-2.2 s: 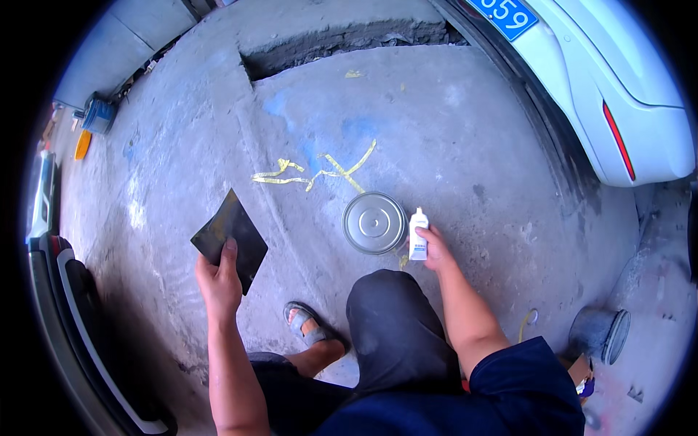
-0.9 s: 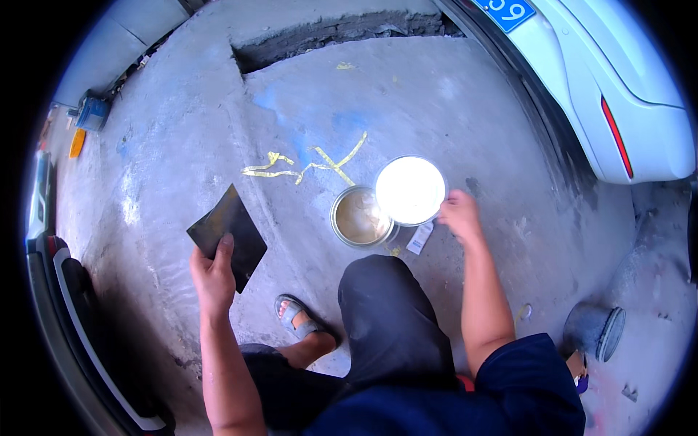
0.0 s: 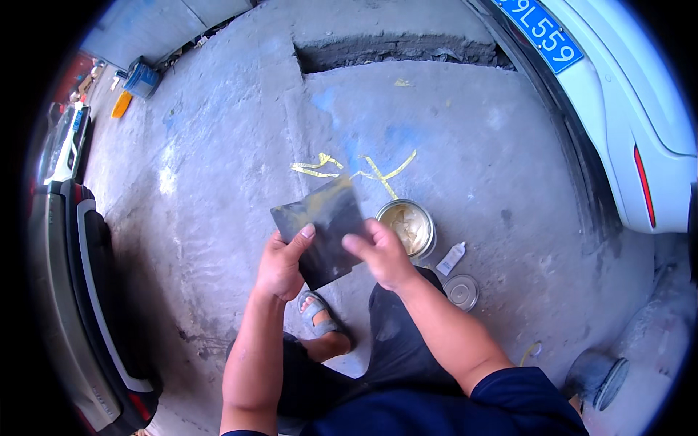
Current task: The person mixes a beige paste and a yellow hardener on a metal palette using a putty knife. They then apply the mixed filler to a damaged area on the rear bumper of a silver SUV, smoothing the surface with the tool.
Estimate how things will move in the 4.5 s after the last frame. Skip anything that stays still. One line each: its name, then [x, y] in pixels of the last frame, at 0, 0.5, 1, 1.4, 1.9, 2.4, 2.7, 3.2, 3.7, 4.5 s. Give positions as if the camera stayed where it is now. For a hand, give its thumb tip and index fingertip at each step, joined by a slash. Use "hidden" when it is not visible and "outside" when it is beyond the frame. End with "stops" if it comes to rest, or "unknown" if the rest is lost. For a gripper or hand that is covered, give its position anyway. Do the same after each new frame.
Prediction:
dark stained putty knife blade: [325, 230] [409, 225] [404, 229] [400, 232] [397, 236] [431, 227] [434, 221] [438, 233] [420, 269] [401, 183]
rectangular steel palette: [311, 242] [348, 242] [364, 272] [361, 265] [356, 256] [352, 247] [354, 258] [371, 249] [355, 261] [360, 231]
left hand: [310, 228]/[315, 217] [337, 251]/[340, 246] [374, 277]/[375, 277] [375, 283]/[374, 285] [373, 279]/[373, 281] [359, 260]/[364, 259] [358, 255]/[355, 246] [363, 242]/[372, 224] [339, 256]/[351, 225] [336, 235]/[339, 211]
right hand: [349, 239]/[348, 230] [424, 232]/[420, 226] [414, 226]/[412, 224] [414, 232]/[410, 231] [400, 233]/[392, 224] [437, 233]/[433, 219] [458, 236]/[451, 224] [481, 248]/[482, 243] [442, 269]/[441, 276] [431, 207]/[412, 184]

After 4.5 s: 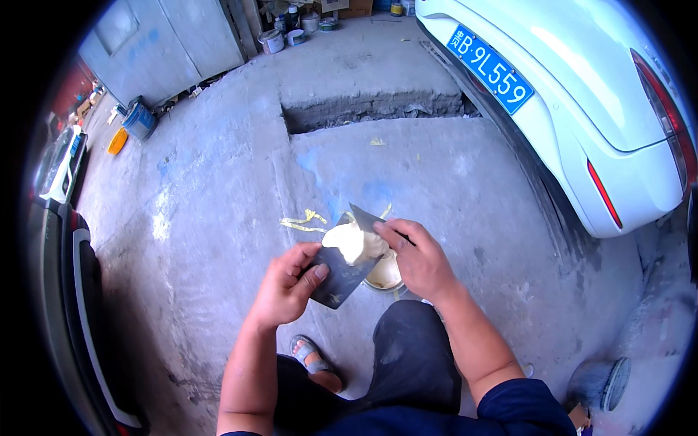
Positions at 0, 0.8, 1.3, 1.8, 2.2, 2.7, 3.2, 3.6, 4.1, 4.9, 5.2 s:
dark stained putty knife blade: [373, 227] [377, 249] [409, 196] [348, 208] [376, 196] [350, 243] [365, 210] [348, 226] [382, 255] [365, 237] [358, 234]
rectangular steel palette: [344, 265] [338, 239] [326, 229] [332, 255] [316, 227] [310, 230] [283, 221] [293, 219] [304, 227] [321, 222] [321, 231]
left hand: [325, 268]/[327, 250] [329, 268]/[330, 242] [307, 249]/[308, 228] [301, 256]/[309, 233] [303, 242]/[298, 227] [298, 250]/[291, 233] [275, 238]/[272, 224] [282, 235]/[279, 223] [291, 239]/[289, 224] [312, 257]/[311, 224] [319, 256]/[321, 228]
right hand: [399, 245]/[382, 227] [384, 248]/[383, 222] [415, 209]/[413, 174] [394, 231]/[366, 216] [384, 232]/[388, 183] [353, 255]/[343, 230] [374, 233]/[371, 206] [361, 257]/[355, 231] [387, 243]/[376, 230] [375, 234]/[376, 214] [368, 225]/[364, 203]

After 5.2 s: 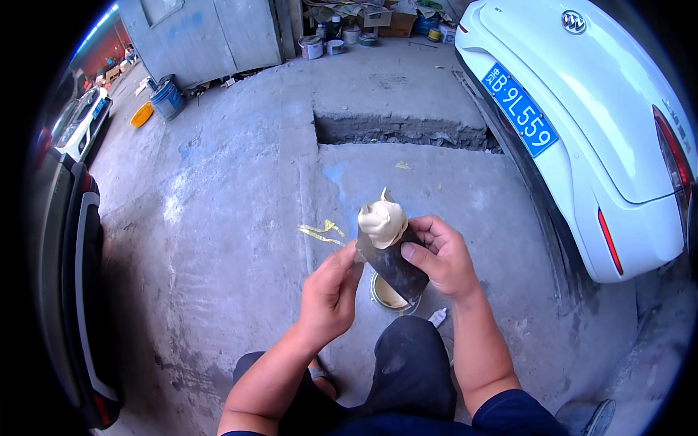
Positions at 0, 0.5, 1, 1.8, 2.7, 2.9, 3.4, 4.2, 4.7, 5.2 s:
dark stained putty knife blade: [395, 253] [381, 251] [409, 240] [387, 268] [382, 238] [413, 238] [387, 249] [392, 257] [406, 252] [403, 228]
rectangular steel palette: [361, 245] [351, 272] [341, 238] [351, 241] [355, 275] [344, 245] [338, 245] [326, 229] [363, 255] [397, 288]
left hand: [354, 268]/[362, 243] [335, 265]/[346, 242] [322, 247]/[328, 224] [347, 265]/[342, 229] [332, 271]/[340, 247] [329, 258]/[330, 234] [328, 255]/[321, 239] [315, 245]/[309, 226] [346, 263]/[346, 240] [376, 290]/[383, 266]
right hand: [407, 246]/[403, 226] [424, 271]/[412, 262] [417, 259]/[410, 232] [400, 269]/[397, 251] [419, 268]/[396, 254] [418, 257]/[413, 227] [391, 277]/[386, 242] [403, 276]/[401, 257] [412, 242]/[410, 232] [417, 245]/[415, 239]

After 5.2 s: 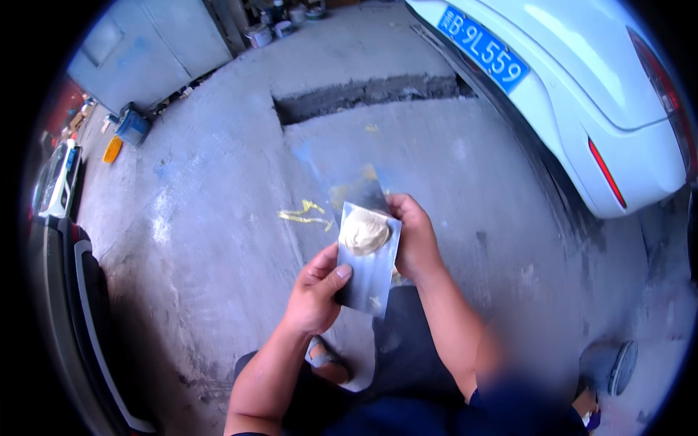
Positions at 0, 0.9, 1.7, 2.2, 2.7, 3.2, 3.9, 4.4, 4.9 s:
white hardener tube: [436, 279] [436, 279] [436, 279] [431, 284] [431, 279] [425, 256] [359, 259] [352, 262] [346, 260]
round metal can lid: hidden [445, 316] [385, 252] [379, 256] stops
dark stained putty knife blade: [362, 192] [285, 231] [274, 224] [270, 224] [280, 227] [289, 214] [286, 206] [291, 204] [296, 203]
rectangular steel palette: [366, 259] [266, 260] [280, 274] [274, 274] [281, 277] [301, 261] [309, 245] [314, 244] [319, 243]
left hand: [343, 266]/[347, 238] [254, 271]/[257, 248] [267, 284]/[262, 263] [260, 286]/[256, 264] [270, 288]/[266, 266] [288, 272]/[285, 249] [297, 253]/[294, 236] [301, 253]/[297, 234] [304, 254]/[300, 235]
right hand: [380, 207]/[379, 201] [457, 319]/[465, 319] [395, 282]/[391, 278] [431, 270]/[435, 272] [434, 269]/[443, 269] [430, 242]/[419, 238] [355, 245]/[362, 232] [343, 246]/[351, 230] [347, 249]/[346, 228]

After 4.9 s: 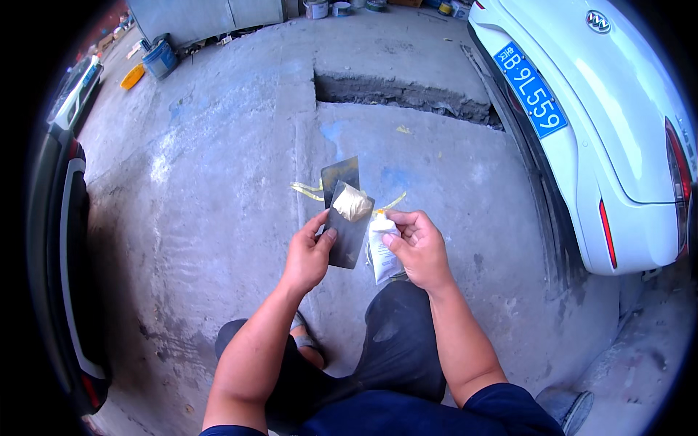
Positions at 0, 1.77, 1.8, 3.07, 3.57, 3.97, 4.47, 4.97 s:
white hardener tube: [384, 247] [386, 242] [385, 242] [445, 269] [447, 263] [417, 254] [408, 251] [401, 241]
dark stained putty knife blade: [340, 179] [353, 181] [352, 181] [401, 233] [401, 238] [417, 236] stops
rectangular steel palette: [348, 225] [357, 227] [356, 227] [389, 263] [379, 265] [392, 258] stops
left hand: [333, 232]/[331, 212] [347, 233]/[348, 215] [347, 234]/[348, 215] [369, 273]/[375, 261] [360, 270]/[360, 264] [393, 271]/[387, 272] [393, 274]/[384, 277] [394, 265]/[395, 271]
right hand: [386, 237]/[389, 217] [394, 223]/[387, 221] [394, 223]/[387, 222] [448, 255]/[450, 250] [448, 260]/[457, 256] [418, 251]/[427, 245] [418, 242]/[420, 241] [397, 264]/[392, 263]

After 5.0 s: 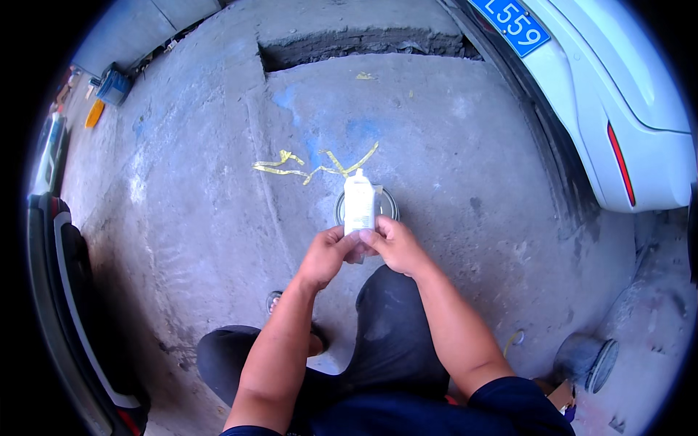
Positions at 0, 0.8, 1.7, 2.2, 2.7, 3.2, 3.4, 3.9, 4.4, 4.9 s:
white hardener tube: [359, 204] [372, 227] [370, 247] [367, 253] [367, 255] [368, 254] [369, 254] [386, 249] stops
left hand: [359, 234]/[363, 240] [367, 243]/[362, 244] [365, 249]/[363, 251] [361, 250]/[358, 250] [361, 250]/[360, 249] [362, 248]/[362, 248] [362, 247]/[362, 249] [349, 239]/[343, 240] [348, 241]/[350, 241] [347, 243]/[349, 242]
right hand: [362, 232]/[359, 231] [373, 242]/[366, 234] [368, 245]/[365, 242] [364, 245]/[365, 239] [363, 241]/[368, 235] [362, 239]/[369, 235] [363, 239]/[370, 235] [379, 232]/[381, 230] [372, 235]/[375, 229] [372, 235]/[374, 229]

